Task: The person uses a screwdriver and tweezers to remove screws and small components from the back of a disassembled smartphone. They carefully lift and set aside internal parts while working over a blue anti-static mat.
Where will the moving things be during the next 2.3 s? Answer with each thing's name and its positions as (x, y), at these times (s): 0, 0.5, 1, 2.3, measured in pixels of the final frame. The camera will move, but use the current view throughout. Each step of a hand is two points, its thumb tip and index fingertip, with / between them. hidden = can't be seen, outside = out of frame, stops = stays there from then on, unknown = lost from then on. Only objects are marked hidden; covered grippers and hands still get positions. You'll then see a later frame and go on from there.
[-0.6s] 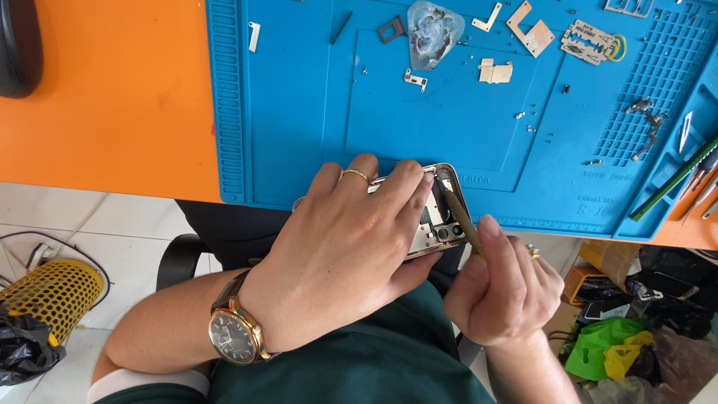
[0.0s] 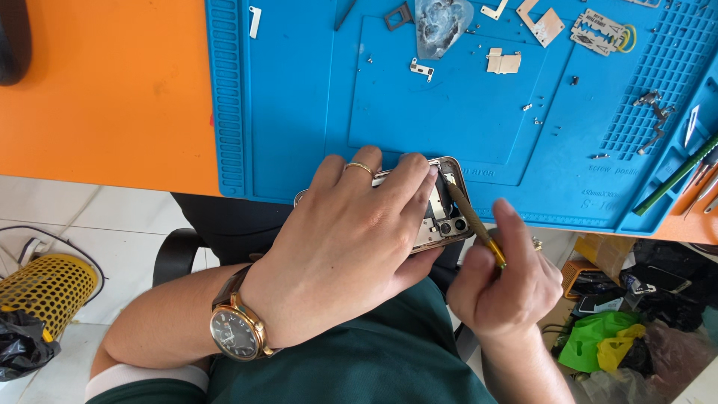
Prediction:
disassembled smartphone: (388, 209) (389, 208) (371, 201) (371, 193)
gold precision screwdriver: (473, 220) (483, 214) (507, 239) (499, 220)
left hand: (441, 249)/(417, 176) (436, 247)/(423, 176) (408, 224)/(423, 171) (407, 203)/(429, 171)
right hand: (481, 250)/(508, 207) (501, 235)/(490, 212) (495, 226)/(505, 227) (472, 204)/(504, 207)

